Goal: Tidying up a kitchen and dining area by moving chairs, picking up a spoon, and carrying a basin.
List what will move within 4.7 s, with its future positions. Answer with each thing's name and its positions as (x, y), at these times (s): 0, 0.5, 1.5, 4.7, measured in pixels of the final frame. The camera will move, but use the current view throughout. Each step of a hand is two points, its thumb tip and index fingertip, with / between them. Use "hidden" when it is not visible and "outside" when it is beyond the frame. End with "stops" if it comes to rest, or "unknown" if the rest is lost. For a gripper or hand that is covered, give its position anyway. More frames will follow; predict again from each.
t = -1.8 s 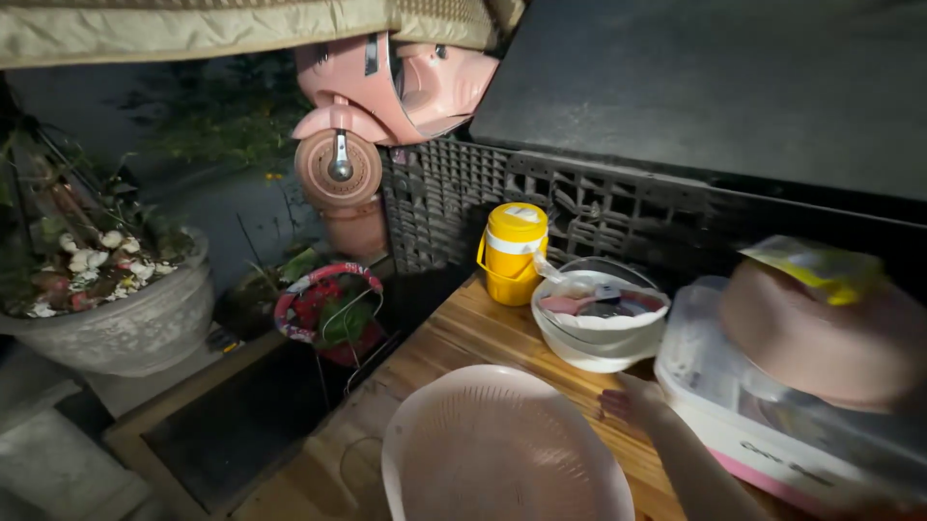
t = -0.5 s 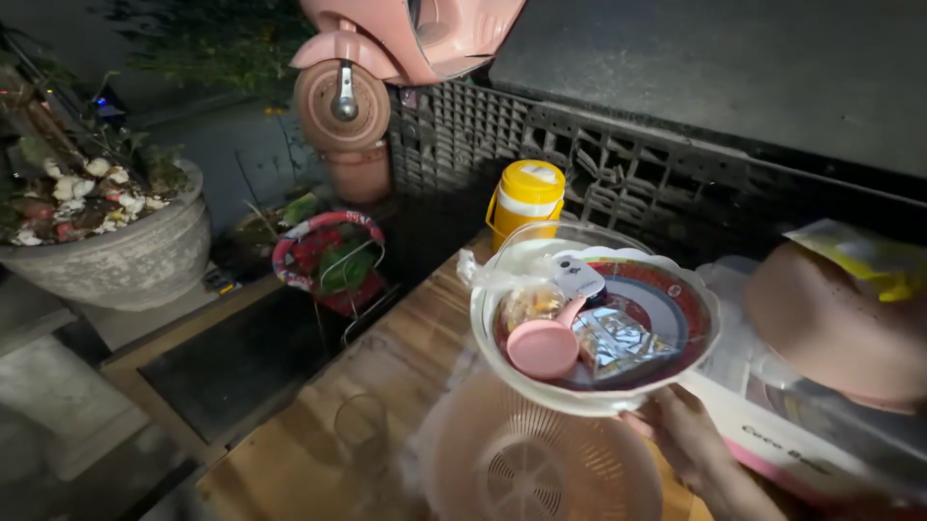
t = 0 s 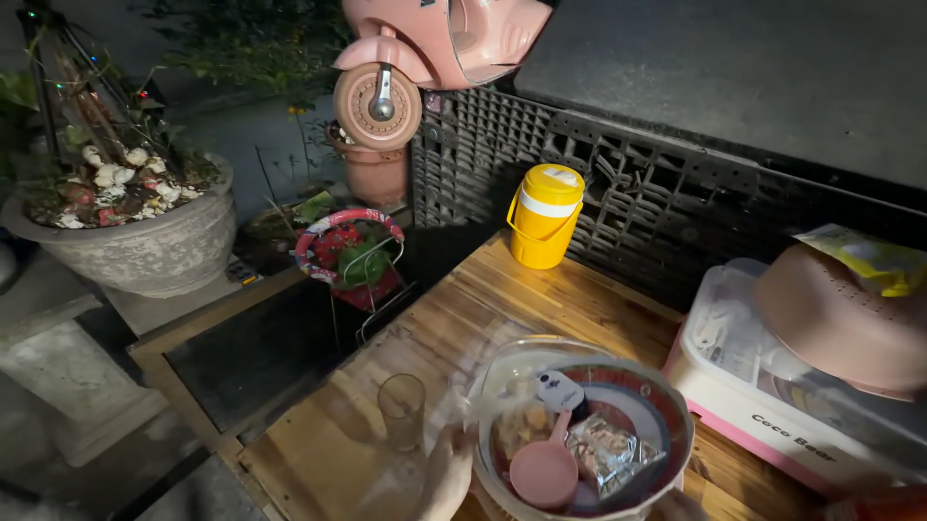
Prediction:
white bowl with clear lid: (572, 434) (575, 451) (550, 464) (599, 292)
scalloped patterned plate holding a scoop and packets: (591, 434) (610, 453) (653, 417) (625, 269)
left hand: (471, 429)/(471, 433) (489, 451)/(483, 457) (484, 423)/(473, 387) (558, 398)/(566, 408)

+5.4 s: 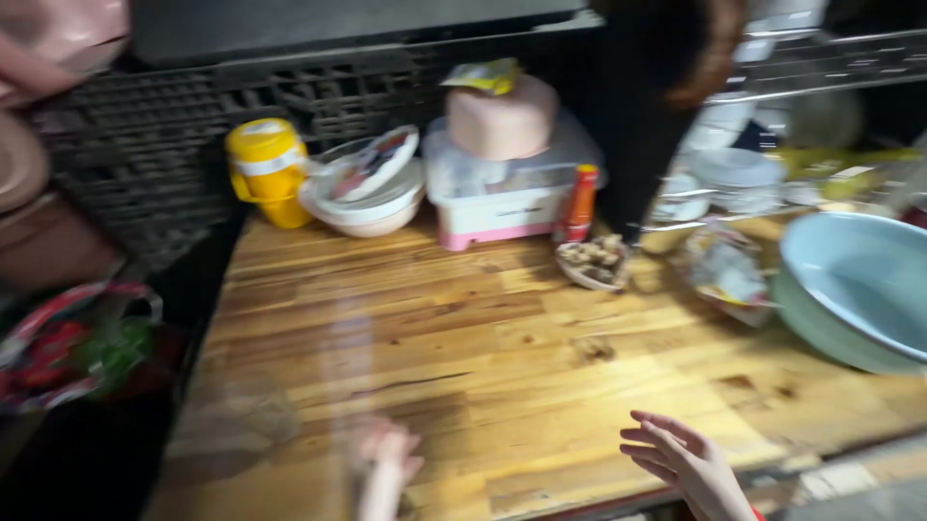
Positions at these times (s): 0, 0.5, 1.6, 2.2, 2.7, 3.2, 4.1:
clear drinking glass: (253, 420) (260, 425) outside outside (907, 294) (859, 253) outside
left hand: (391, 428)/(382, 425) (272, 420)/(253, 417) outside outside/(910, 393) (901, 307)/(889, 293) (853, 270)/(842, 263) outside
right hand: (650, 426)/(634, 419) (735, 466)/(712, 457) outside unknown

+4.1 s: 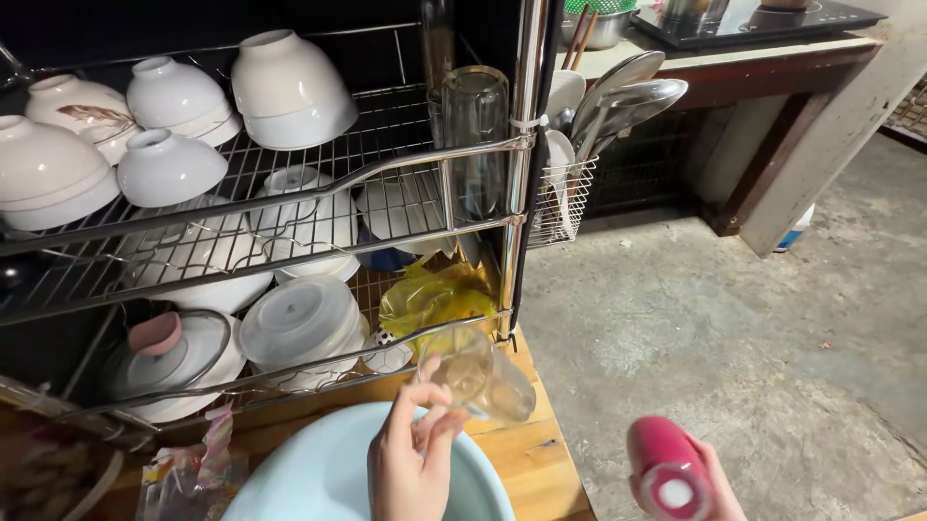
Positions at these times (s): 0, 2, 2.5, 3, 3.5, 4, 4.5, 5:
clear drinking glass: (475, 375) (638, 381) (647, 361) (636, 413) (410, 509) outside outside outside
red metal tumbler: (668, 466) hidden hidden (682, 516) (596, 492) (245, 514) outside outside
left hand: (464, 420)/(442, 411) (602, 387)/(608, 386) (613, 383)/(610, 373) (581, 377)/(587, 382) outside outside outside outside

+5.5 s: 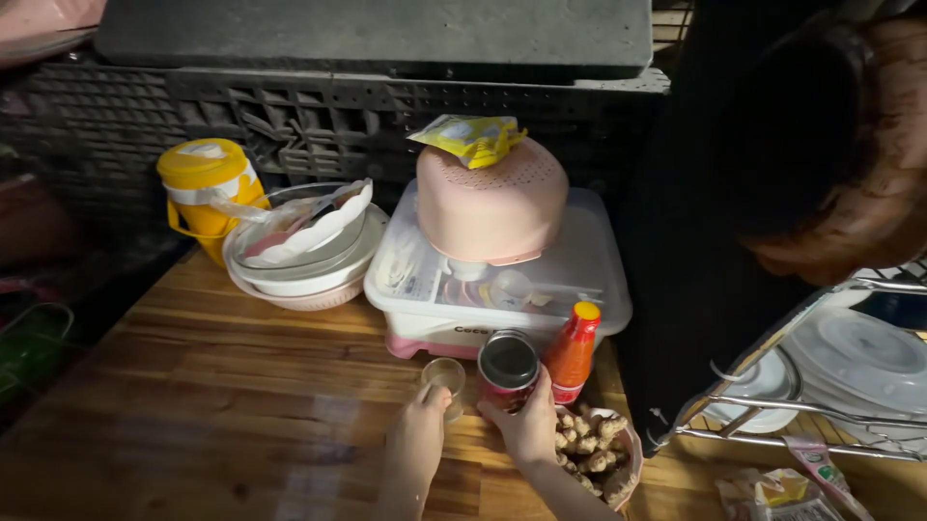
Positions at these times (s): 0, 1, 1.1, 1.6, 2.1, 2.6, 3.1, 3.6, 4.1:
clear drinking glass: (442, 388) (465, 378) (465, 377) (464, 371) (464, 371) (474, 379) (496, 368) stops
red metal tumbler: (508, 373) (516, 373) (516, 373) (513, 375) (546, 378) stops
chili sauce bottle: (572, 353) (606, 362) stops
heart-shaped bowl of ginger: (591, 453) (591, 453) (591, 453) (568, 468) (585, 480) (587, 472) stops
empty colorful snack bag: (789, 489) (789, 489) (789, 489) (789, 489) (789, 489) (789, 489) (789, 489) outside outside
left hand: (444, 409)/(444, 404) (475, 384)/(474, 375) (477, 386)/(474, 369) (516, 419)/(487, 399) (520, 424)/(508, 403) (478, 416)/(459, 364) (524, 474)/(492, 434) outside outside
right hand: (484, 409)/(534, 362) (595, 370)/(631, 362) (602, 388)/(637, 354) (617, 489)/(612, 475) (634, 503)/(628, 493) outside outside outside outside

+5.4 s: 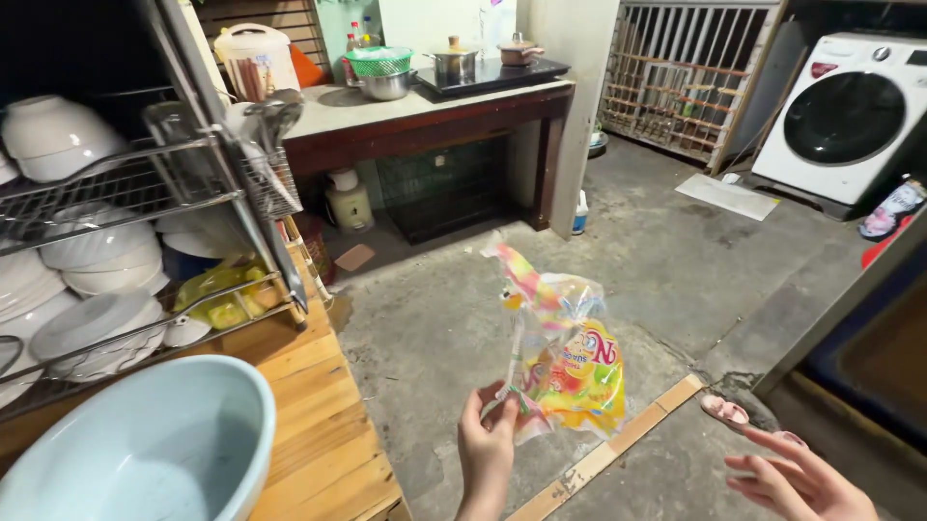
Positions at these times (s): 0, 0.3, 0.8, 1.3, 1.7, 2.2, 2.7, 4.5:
empty colorful snack bag: (561, 347) (565, 270) (625, 156) (666, 104) (650, 105) (668, 87) (638, 67) hidden
left hand: (513, 404)/(508, 387) (523, 315)/(520, 314) (586, 193)/(585, 195) (630, 132)/(629, 132) (620, 129)/(617, 130) (639, 106)/(639, 108) (624, 88)/(622, 92) (534, 100)/(532, 107)
right hand: (755, 466)/(749, 438) (678, 318)/(663, 305) (706, 197)/(697, 195) (738, 121)/(732, 121) (726, 90)/(720, 92) (727, 77)/(723, 80) (689, 58)/(683, 61) (546, 89)/(543, 92)

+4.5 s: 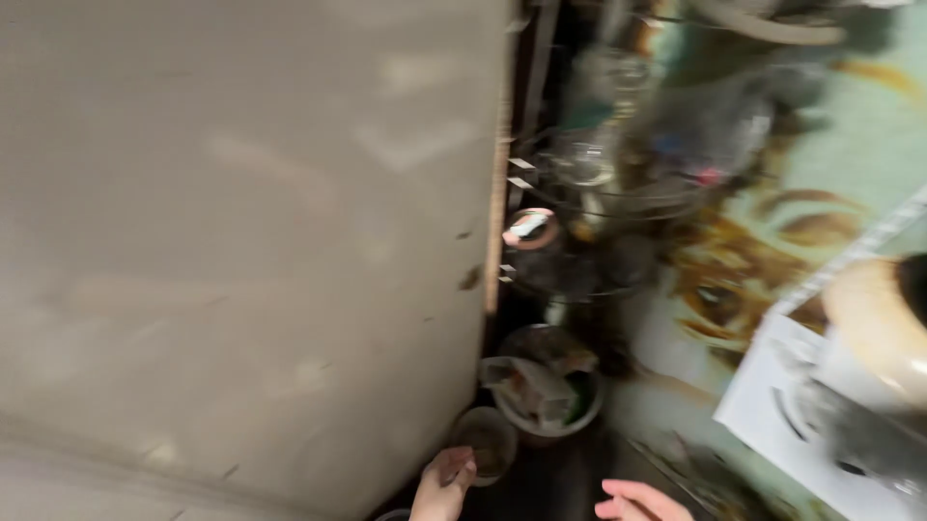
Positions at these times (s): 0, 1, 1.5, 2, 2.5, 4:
right hand: (619, 502)/(608, 489) outside unknown

